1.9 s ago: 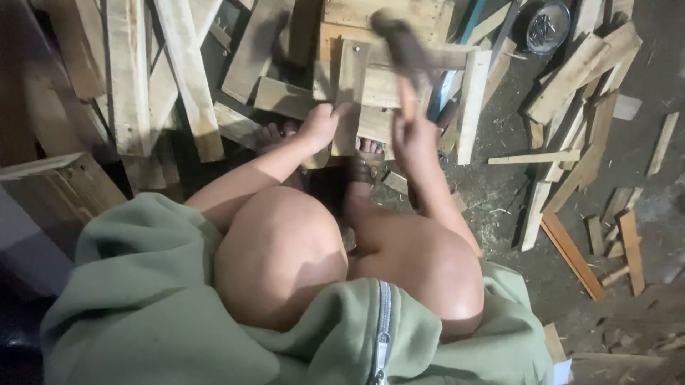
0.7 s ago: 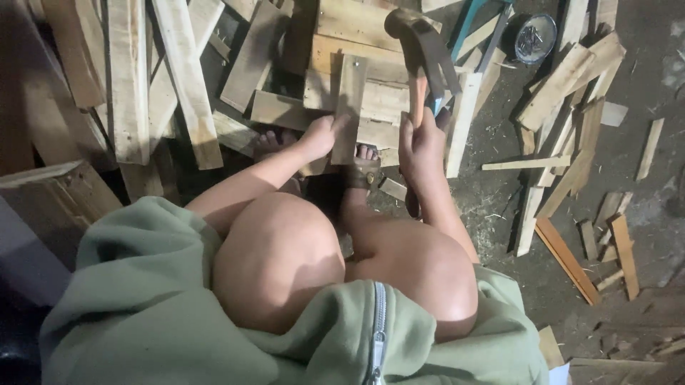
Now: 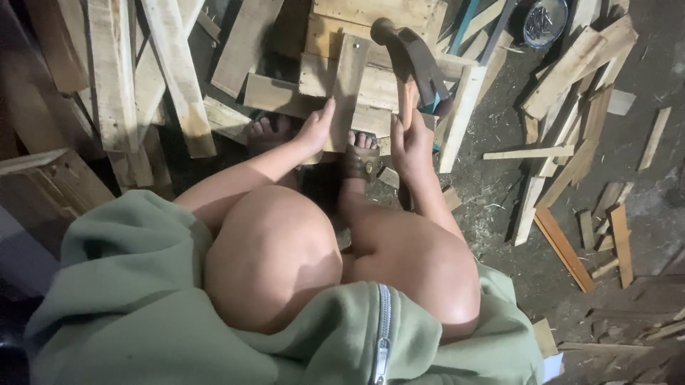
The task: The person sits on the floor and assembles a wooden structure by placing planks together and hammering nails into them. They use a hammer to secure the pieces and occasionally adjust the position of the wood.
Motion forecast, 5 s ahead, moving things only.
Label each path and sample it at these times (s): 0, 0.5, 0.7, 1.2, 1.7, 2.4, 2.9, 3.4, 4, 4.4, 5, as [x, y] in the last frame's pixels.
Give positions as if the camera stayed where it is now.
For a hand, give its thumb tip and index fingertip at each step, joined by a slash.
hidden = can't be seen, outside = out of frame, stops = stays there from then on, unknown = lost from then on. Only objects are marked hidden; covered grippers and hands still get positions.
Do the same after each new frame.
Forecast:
claw hammer with orange and black handle: [409, 103] [402, 100] [400, 104] [378, 94] [424, 100] [401, 104] [399, 110] [424, 112] [417, 112] [418, 95] [418, 93]
U-shaped frame of three planks: [413, 62] [419, 79] [416, 77] [412, 84] [413, 81] [416, 92] [416, 96] [407, 69] [403, 59] [410, 56] [412, 48]
left hand: [334, 98]/[336, 111] [337, 105]/[332, 123] [337, 101]/[329, 120] [345, 99]/[337, 120] [340, 106]/[337, 128] [334, 101]/[331, 124] [340, 107]/[334, 130] [322, 98]/[323, 113] [331, 92]/[327, 121] [327, 94]/[328, 115] [330, 86]/[330, 116]
right hand: [395, 117]/[396, 122] [397, 116]/[401, 109] [393, 120]/[395, 97] [374, 116]/[384, 117] [415, 115]/[413, 121] [398, 128]/[399, 86] [394, 124]/[397, 129] [409, 122]/[406, 128] [404, 123]/[411, 108] [408, 108]/[405, 105] [407, 107]/[420, 73]

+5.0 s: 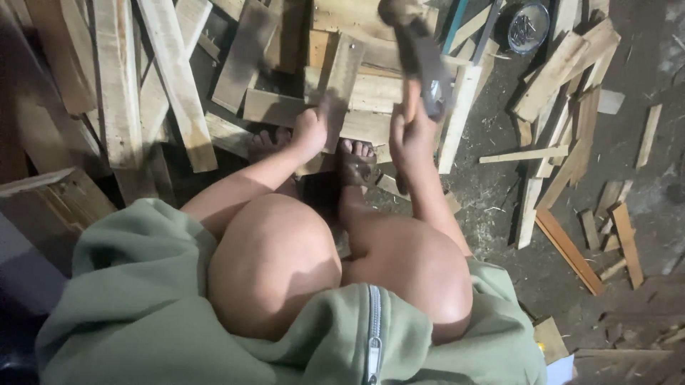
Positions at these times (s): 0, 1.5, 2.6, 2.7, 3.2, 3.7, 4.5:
claw hammer with orange and black handle: [412, 101] [380, 95] [404, 87] [407, 97] [400, 93] [379, 97] [430, 93]
right hand: [402, 114]/[413, 81] [374, 114]/[382, 119] [397, 100]/[403, 67] [395, 103]/[406, 77] [390, 110]/[387, 113] [370, 110]/[375, 119] [413, 105]/[437, 72]

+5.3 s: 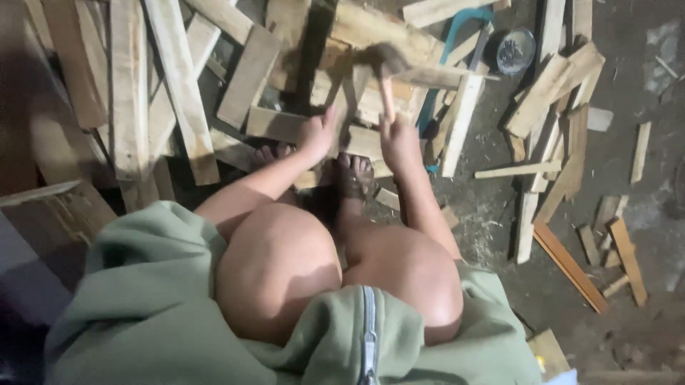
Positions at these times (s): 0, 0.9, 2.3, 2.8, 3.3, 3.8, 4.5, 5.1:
claw hammer with orange and black handle: [387, 101] [391, 104] [425, 123] [424, 125] [421, 125] [416, 126] [419, 169] [417, 177]
left hand: [332, 107]/[333, 131] [336, 108]/[331, 130] [346, 123]/[342, 133] [331, 120]/[326, 119] [344, 119]/[339, 123] [340, 123]/[329, 131] [342, 127]/[335, 134] [311, 92]/[308, 61]
right hand: [381, 117]/[384, 128] [382, 120]/[388, 124] [412, 129]/[406, 141] [412, 130]/[412, 143] [408, 129]/[408, 141] [406, 132]/[403, 143] [407, 181]/[409, 180] [426, 122]/[436, 133]

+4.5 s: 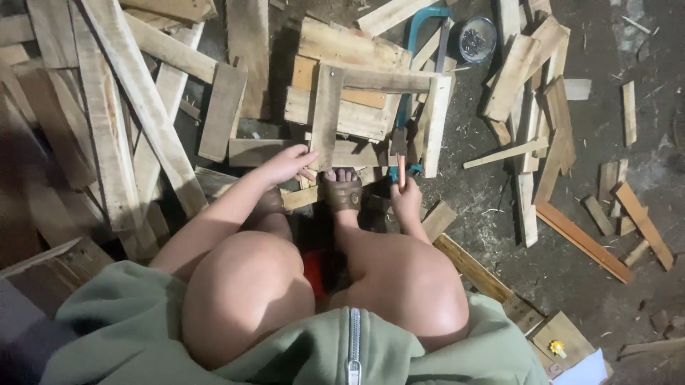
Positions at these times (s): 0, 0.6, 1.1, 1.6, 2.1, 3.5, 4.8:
left hand: [316, 151]/[313, 157] [278, 125]/[269, 97] [317, 140]/[305, 78] [321, 113]/[312, 82] [322, 112]/[311, 81] [314, 121]/[307, 81] [306, 109]/[307, 92]
right hand: [395, 188]/[397, 186] [394, 130]/[407, 138] [340, 58]/[359, 58] [344, 55]/[358, 57] [343, 50]/[356, 54] [345, 60]/[349, 63] [298, 65]/[319, 60]

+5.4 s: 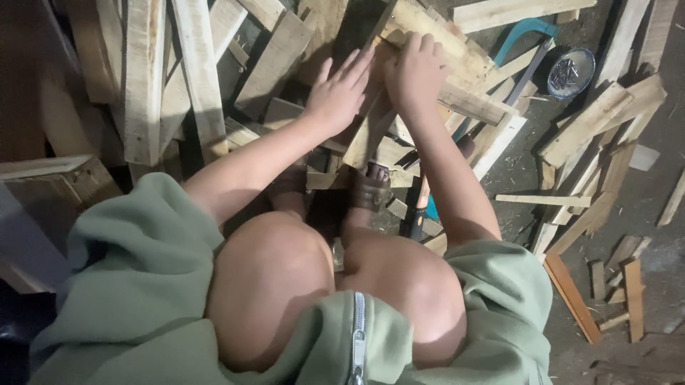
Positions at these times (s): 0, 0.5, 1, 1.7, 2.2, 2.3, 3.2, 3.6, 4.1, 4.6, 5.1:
U-shaped frame of three planks: [452, 94] [451, 91] [458, 92] [458, 100] [458, 100] [467, 106] [460, 107] [459, 108] [470, 110] [471, 118] [461, 115]
slatted wooden box with one orange plank: [420, 73] [420, 73] [420, 73] [420, 73] [420, 73] [420, 73] [420, 73] [420, 73] [429, 83] [428, 92] [428, 92]
left hand: [362, 96]/[369, 63] [359, 87]/[369, 60] [371, 84]/[367, 75] [349, 86]/[352, 72] [368, 96]/[375, 69] [378, 100]/[391, 56] [362, 106]/[345, 110] [364, 109]/[348, 114] [366, 140]/[352, 139] [358, 164]/[346, 159] [366, 68]/[359, 55]
right hand: [398, 60]/[409, 46] [397, 60]/[408, 45] [401, 57]/[410, 41] [434, 88]/[439, 95] [442, 107]/[461, 90] [432, 112]/[456, 79] [432, 104]/[456, 79] [428, 101]/[458, 83] [440, 96]/[464, 82] [435, 81]/[461, 85] [415, 111]/[446, 80]

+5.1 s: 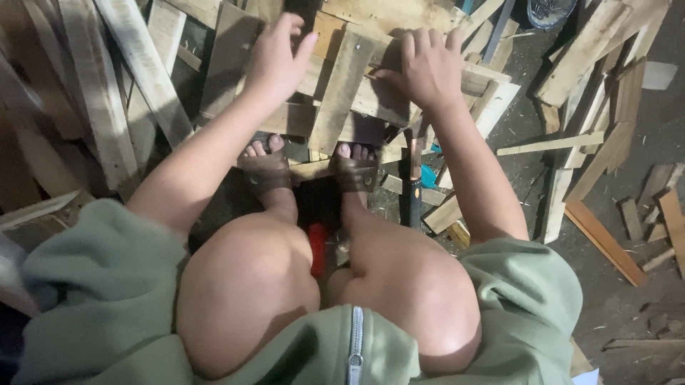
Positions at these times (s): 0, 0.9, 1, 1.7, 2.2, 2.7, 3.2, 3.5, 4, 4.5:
U-shaped frame of three planks: [428, 62] [441, 59] [442, 59] [432, 70] [420, 82] [407, 93] [378, 98] [345, 77] [345, 65] [345, 65]
slatted wooden box with one orange plank: [382, 45] [400, 33] [401, 34] [398, 35] [404, 38] [404, 38] [404, 38] [404, 38] [405, 30] [401, 31]
left hand: [308, 36]/[299, 23] [348, 29]/[339, 13] [348, 30]/[340, 18] [347, 22]/[340, 14] [297, 37]/[281, 34] [332, 178]/[328, 158] [294, 148]/[281, 138] [350, 106]/[319, 77] [343, 88]/[322, 61] [335, 96]/[324, 73]
right hand: [376, 70]/[400, 27] [400, 40]/[409, 3] [403, 39]/[407, 4] [392, 41]/[411, 4] [384, 46]/[411, 10] [388, 55]/[415, 25] [387, 51]/[403, 57] [363, 83]/[341, 90] [408, 11]/outside [414, 21]/outside

